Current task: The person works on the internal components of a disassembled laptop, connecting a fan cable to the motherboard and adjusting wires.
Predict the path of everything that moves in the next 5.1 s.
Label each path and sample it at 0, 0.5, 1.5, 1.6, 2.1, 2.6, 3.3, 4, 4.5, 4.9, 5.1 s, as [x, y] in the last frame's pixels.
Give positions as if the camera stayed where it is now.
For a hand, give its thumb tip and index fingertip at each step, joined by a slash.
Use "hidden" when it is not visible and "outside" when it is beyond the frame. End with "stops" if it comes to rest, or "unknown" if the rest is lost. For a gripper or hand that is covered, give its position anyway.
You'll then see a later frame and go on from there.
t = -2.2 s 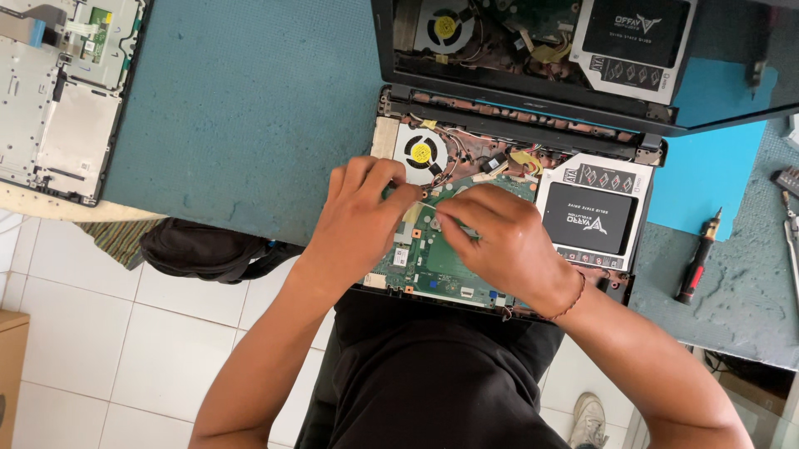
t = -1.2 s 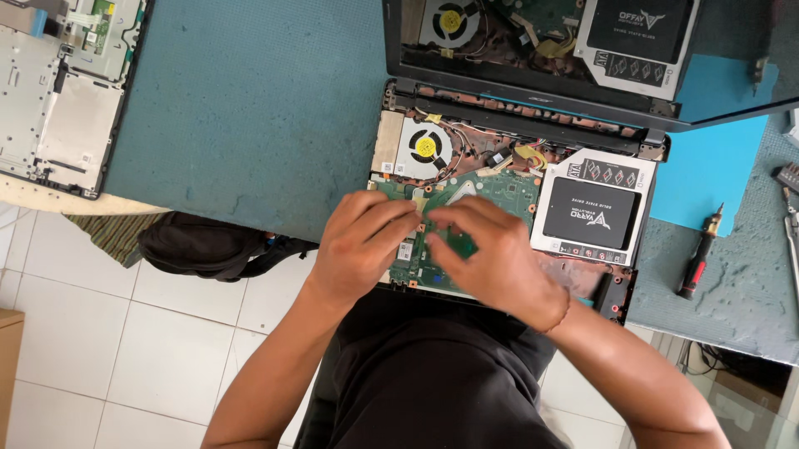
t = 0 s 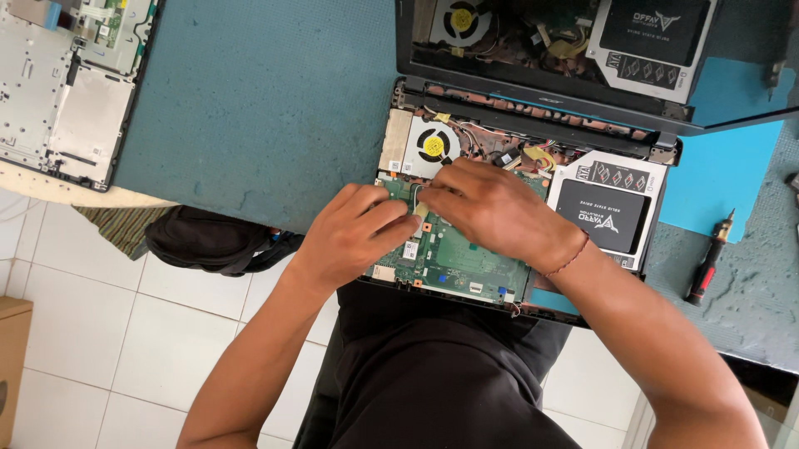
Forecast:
thin white wire: [416, 197] [417, 192] [436, 179] [434, 179] [422, 180] [420, 186] [451, 179] [454, 173] [452, 173] [452, 181] [448, 180]
left hand: [407, 206]/[406, 226] [405, 201]/[414, 207] [430, 177]/[424, 175] [425, 175]/[420, 175] [419, 175]/[408, 178] [407, 176]/[392, 179] [432, 191]/[435, 196] [430, 181]/[436, 184] [430, 184]/[434, 181] [436, 192]/[441, 190] [430, 194]/[432, 198]
right hand: [428, 196]/[430, 201] [438, 191]/[430, 203] [452, 178]/[445, 172] [437, 189]/[434, 180] [419, 189]/[425, 196] [446, 170]/[435, 169] [501, 180]/[488, 169] [479, 203]/[468, 177] [479, 203]/[469, 174] [479, 202]/[464, 165] [456, 209]/[437, 193]

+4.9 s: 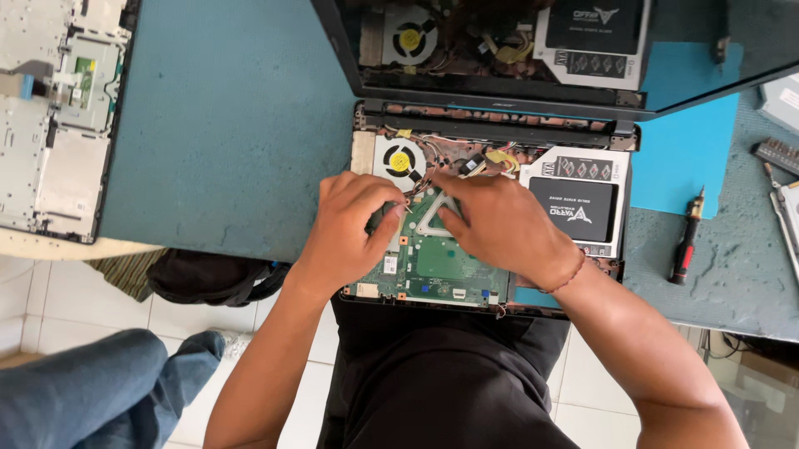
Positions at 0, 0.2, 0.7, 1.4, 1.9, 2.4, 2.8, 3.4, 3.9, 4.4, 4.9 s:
left hand: [401, 206]/[406, 204] [396, 209]/[399, 213] [406, 200]/[402, 207] [416, 201]/[408, 202] [416, 195]/[416, 202] [389, 207]/[389, 209] [379, 206]/[375, 205] [382, 205]/[376, 209] [380, 206]/[374, 211] [380, 208]/[377, 211] [377, 191]/[373, 189]
right hand: [447, 210]/[427, 176] [419, 222]/[397, 208] [434, 201]/[427, 203] [423, 195]/[428, 200] [431, 200]/[433, 203] [493, 174]/[485, 152] [554, 148]/[553, 132] [457, 135]/[462, 150] [446, 126]/[454, 142] [447, 123]/[454, 143] [453, 133]/[447, 145]

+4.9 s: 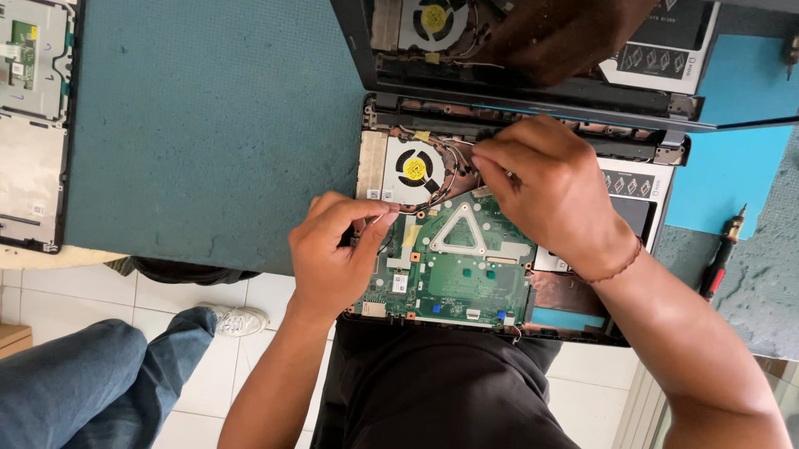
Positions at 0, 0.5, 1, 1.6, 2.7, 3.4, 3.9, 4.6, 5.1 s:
thin white wire: [427, 203] [433, 207] [432, 214] [428, 208] [404, 218] [398, 228] [408, 231] [404, 223] [401, 222]
left hand: [393, 211]/[388, 211] [417, 206]/[427, 210] [425, 211]/[415, 192] [413, 231]/[428, 230] [371, 215]/[380, 218] [415, 273]/[404, 223] [417, 272]/[421, 228] [403, 241]/[403, 234] [387, 221]/[385, 233]
right hand: [484, 146]/[477, 160] [436, 214]/[434, 206] [414, 202]/[423, 212] [436, 207]/[431, 198] [429, 211]/[424, 217] [422, 203]/[414, 206] [415, 206]/[410, 208] [419, 213]/[416, 217] [423, 219]/[418, 221]

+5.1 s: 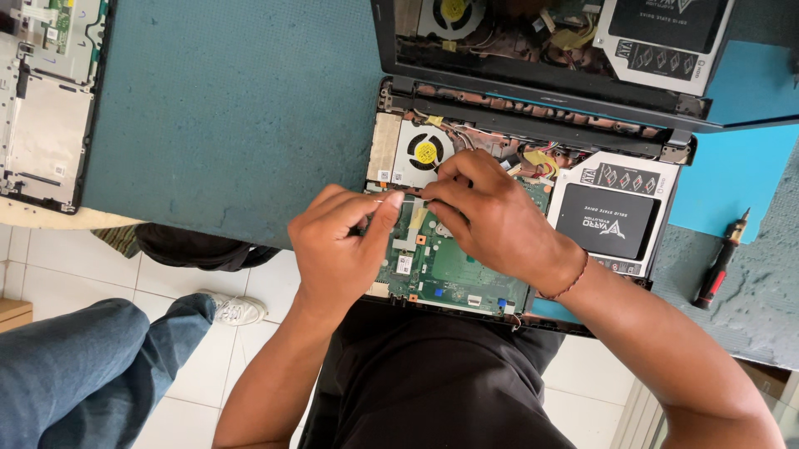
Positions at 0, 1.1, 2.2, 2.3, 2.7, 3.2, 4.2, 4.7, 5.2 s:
thin white wire: [411, 198] [410, 198] [405, 200] [409, 202] [423, 205] [427, 203] [427, 211] [427, 201] [426, 182]
left hand: [397, 194]/[395, 206] [377, 179]/[367, 219] [384, 206]/[388, 202] [394, 210]/[402, 204] [416, 227]/[426, 229] [426, 229]/[431, 234] [408, 238]/[412, 251] [408, 236]/[407, 240] [418, 182]/[421, 172]
right hand: [431, 199]/[427, 200] [472, 181]/[459, 183] [428, 197]/[429, 202] [429, 194]/[425, 198] [428, 193]/[428, 200] [428, 185]/[421, 187] [435, 193]/[431, 196] [437, 191]/[435, 198] [444, 198]/[432, 198]

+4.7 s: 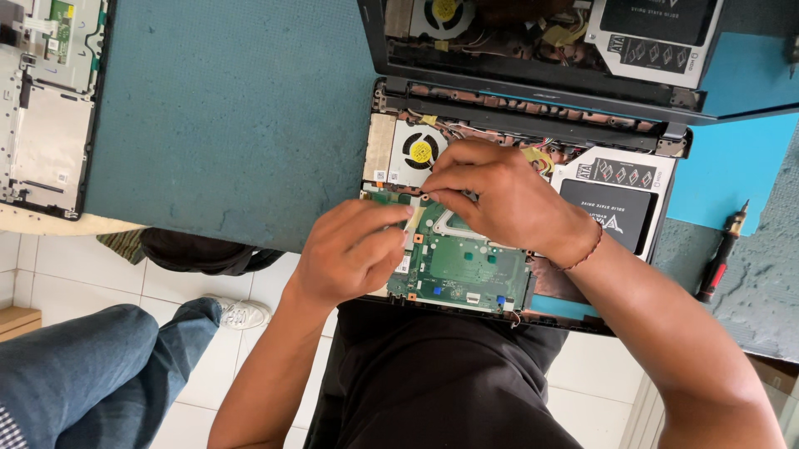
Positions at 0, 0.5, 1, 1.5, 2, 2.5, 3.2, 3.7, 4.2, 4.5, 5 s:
thin white wire: [421, 200] [419, 181] [417, 170] [407, 174] [416, 180] [449, 173] [450, 172] [429, 183] [422, 184] [414, 185] [410, 186]
left hand: [403, 234]/[401, 238] [411, 180]/[414, 171] [409, 177]/[404, 145] [421, 177]/[399, 171] [423, 184]/[417, 187] [420, 199]/[430, 206] [420, 213]/[437, 212] [403, 193]/[402, 190] [395, 197]/[387, 197] [392, 200]/[390, 200] [388, 202]/[385, 201]
right hand: [430, 189]/[429, 196] [438, 196]/[426, 196] [419, 191]/[416, 200] [408, 172]/[413, 179] [408, 184]/[418, 184] [488, 148]/[472, 146] [489, 128]/[484, 134] [566, 194]/[564, 180] [571, 165]/[587, 169] [490, 118]/[499, 136] [468, 115]/[469, 130]

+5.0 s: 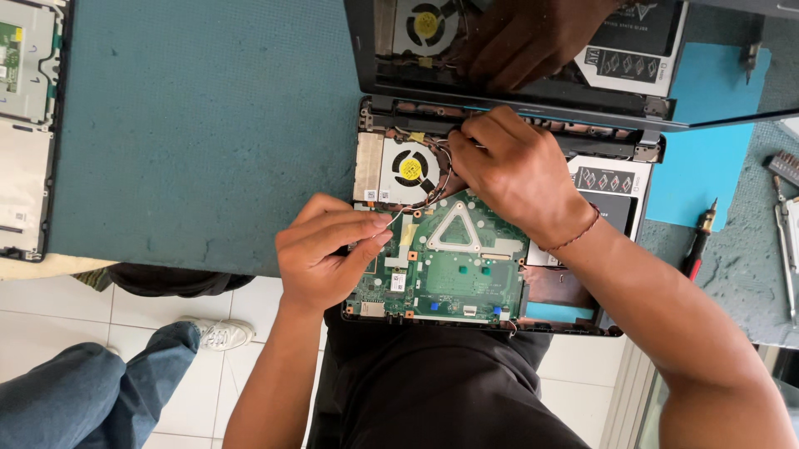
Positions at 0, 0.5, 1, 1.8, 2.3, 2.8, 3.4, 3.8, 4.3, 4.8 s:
thin white wire: [406, 210] [407, 220] [427, 207] [448, 208] [489, 146] [480, 156] [470, 209] [467, 221] [455, 194] [442, 154]
left hand: [386, 228]/[384, 227] [388, 242]/[386, 243] [387, 219]/[396, 217] [438, 242]/[449, 237] [436, 207]/[419, 160] [456, 186]/[460, 194] [449, 190]/[444, 193] [458, 225]/[459, 212] [480, 205]/[480, 203] [469, 198]/[448, 184]
right hand: [459, 135]/[460, 149] [465, 133]/[466, 149] [466, 163]/[460, 164] [464, 202]/[450, 203] [474, 192]/[472, 194] [501, 190]/[506, 170] [502, 238]/[500, 235] [496, 255]/[483, 250] [525, 212]/[540, 179] [477, 177]/[468, 179]

